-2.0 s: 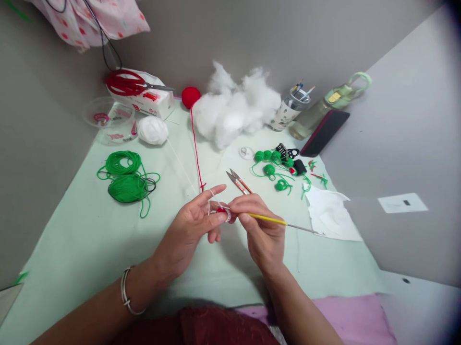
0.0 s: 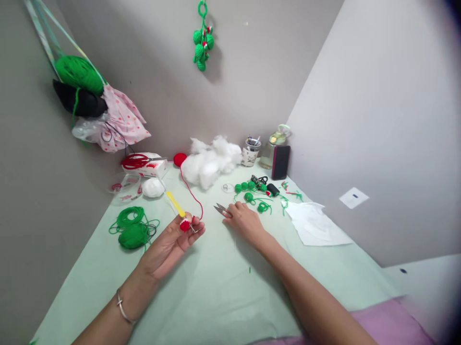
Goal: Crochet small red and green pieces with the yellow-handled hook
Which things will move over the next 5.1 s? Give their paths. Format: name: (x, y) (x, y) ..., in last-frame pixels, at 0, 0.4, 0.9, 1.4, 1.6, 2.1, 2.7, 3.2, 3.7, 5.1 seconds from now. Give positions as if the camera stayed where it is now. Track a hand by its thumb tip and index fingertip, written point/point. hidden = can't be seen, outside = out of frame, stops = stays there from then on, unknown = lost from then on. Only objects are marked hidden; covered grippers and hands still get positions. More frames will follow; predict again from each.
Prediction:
yellow-handled crochet hook: (176, 204) (167, 213) (173, 219) (172, 221) (173, 220) (175, 223) (172, 225) (173, 225) (172, 224) (219, 226)
small red and white crochet piece: (186, 224) (174, 226) (180, 229) (180, 227) (180, 226) (184, 228) (185, 228) (185, 229) (183, 231) (201, 244)
orange-handled thread snips: (225, 212) (222, 213) (200, 234) (200, 235) (200, 233) (202, 234) (201, 234) (201, 236) (200, 239) (222, 216)
left hand: (191, 218)/(189, 222) (183, 223)/(179, 222) (187, 224)/(184, 222) (186, 223)/(186, 223) (185, 225)/(185, 223) (190, 225)/(189, 224) (188, 226)/(188, 225) (189, 226)/(189, 226) (186, 229)/(188, 227) (205, 238)/(205, 238)
right hand: (227, 215)/(227, 213) (223, 210)/(218, 220) (206, 225)/(199, 249) (205, 229)/(200, 248) (206, 227)/(203, 249) (206, 227)/(202, 248) (207, 227)/(202, 246) (206, 229)/(202, 246) (205, 235)/(200, 247) (206, 226)/(203, 237)

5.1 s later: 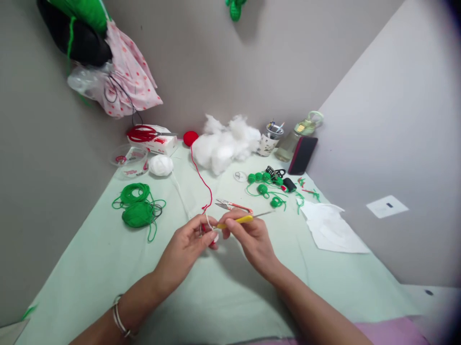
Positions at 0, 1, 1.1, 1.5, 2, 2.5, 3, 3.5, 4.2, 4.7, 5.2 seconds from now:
yellow-handled crochet hook: (239, 220) (239, 221) (240, 214) (248, 213) (250, 211) (249, 211) (246, 212) (246, 216) (257, 215) (256, 240) (236, 244)
small red and white crochet piece: (215, 237) (212, 213) (215, 215) (216, 219) (217, 224) (218, 224) (217, 225) (217, 226) (213, 223) (214, 224) (211, 225)
left hand: (220, 231)/(220, 230) (213, 210)/(216, 198) (214, 208)/(219, 198) (217, 210)/(220, 200) (220, 214)/(213, 199) (220, 218)/(214, 200) (219, 217)/(216, 200) (220, 219)/(217, 203) (215, 216)/(212, 202) (216, 216)/(221, 210) (219, 216)/(215, 201)
right hand: (225, 219)/(219, 229) (215, 214)/(216, 211) (219, 212)/(217, 209) (230, 213)/(224, 210) (231, 211)/(226, 215) (232, 211)/(224, 215) (229, 215)/(223, 211) (224, 216)/(219, 215) (238, 213)/(225, 216) (230, 229)/(218, 219) (217, 225)/(209, 217)

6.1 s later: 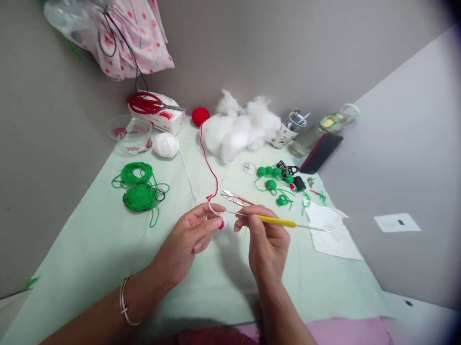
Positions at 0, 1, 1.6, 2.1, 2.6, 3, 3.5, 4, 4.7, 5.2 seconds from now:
yellow-handled crochet hook: (276, 220) (277, 231) (260, 256) (272, 216) (275, 248) (276, 245) (264, 269) (270, 224) (262, 226) (271, 242)
left hand: (226, 215)/(225, 211) (224, 215)/(221, 217) (231, 222)/(224, 196) (226, 217)/(226, 198) (225, 219)/(221, 196) (225, 217)/(222, 198) (224, 222)/(217, 199) (223, 218)/(224, 197) (226, 219)/(228, 201) (223, 219)/(220, 198)
right hand: (250, 215)/(242, 213) (248, 222)/(238, 223) (232, 230)/(220, 228) (253, 214)/(242, 219) (243, 232)/(231, 230) (244, 230)/(232, 230) (234, 239)/(221, 231) (245, 221)/(235, 222) (238, 219)/(229, 219) (242, 232)/(230, 227)

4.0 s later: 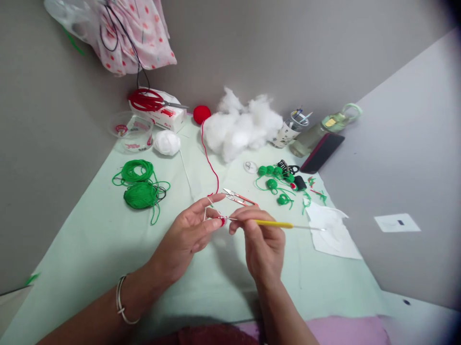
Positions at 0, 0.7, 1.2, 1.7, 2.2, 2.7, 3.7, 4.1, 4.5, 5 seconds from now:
yellow-handled crochet hook: (273, 223) (265, 225) (274, 241) (270, 227) (275, 220) (275, 220) (278, 229) (268, 213) stops
left hand: (226, 216)/(226, 196) (229, 217)/(230, 199) (225, 217)/(223, 197) (226, 216)/(228, 198) (225, 213)/(227, 200) (225, 217)/(227, 200) (224, 213)/(230, 204) (229, 219)/(232, 203) (226, 220)/(230, 201) (227, 220)/(229, 200)
right hand: (248, 219)/(238, 220) (241, 217)/(232, 217) (245, 231)/(233, 226) (245, 219)/(233, 220) (249, 217)/(238, 217) (250, 216)/(238, 217) (245, 222)/(236, 218) (250, 212)/(239, 215) (251, 213)/(240, 216) (247, 213)/(236, 216)

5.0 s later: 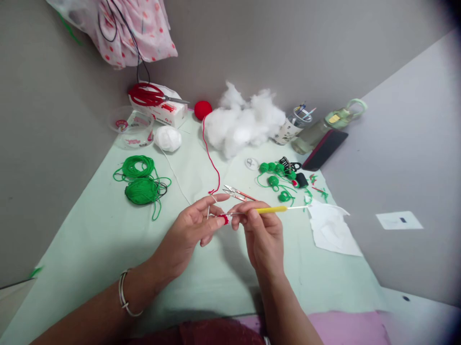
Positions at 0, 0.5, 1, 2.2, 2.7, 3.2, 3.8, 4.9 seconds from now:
yellow-handled crochet hook: (270, 209) (252, 255) (245, 257) (265, 220) (273, 214) (275, 228) (261, 237) (236, 257)
right hand: (249, 208)/(237, 212) (234, 227)/(221, 221) (231, 225)/(220, 217) (242, 214)/(232, 215) (250, 211)/(239, 212) (243, 221)/(231, 216) (231, 222)/(221, 215) (228, 229)/(215, 219)

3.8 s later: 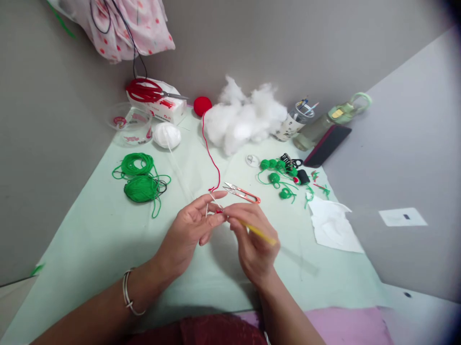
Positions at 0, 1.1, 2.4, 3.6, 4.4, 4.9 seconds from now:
yellow-handled crochet hook: (261, 235) (236, 254) (276, 212) (264, 220) (262, 244) (279, 217)
right hand: (230, 219)/(220, 212) (228, 226)/(215, 216) (252, 210)/(240, 211) (238, 211)/(229, 211) (235, 227)/(223, 219) (254, 212)/(241, 212)

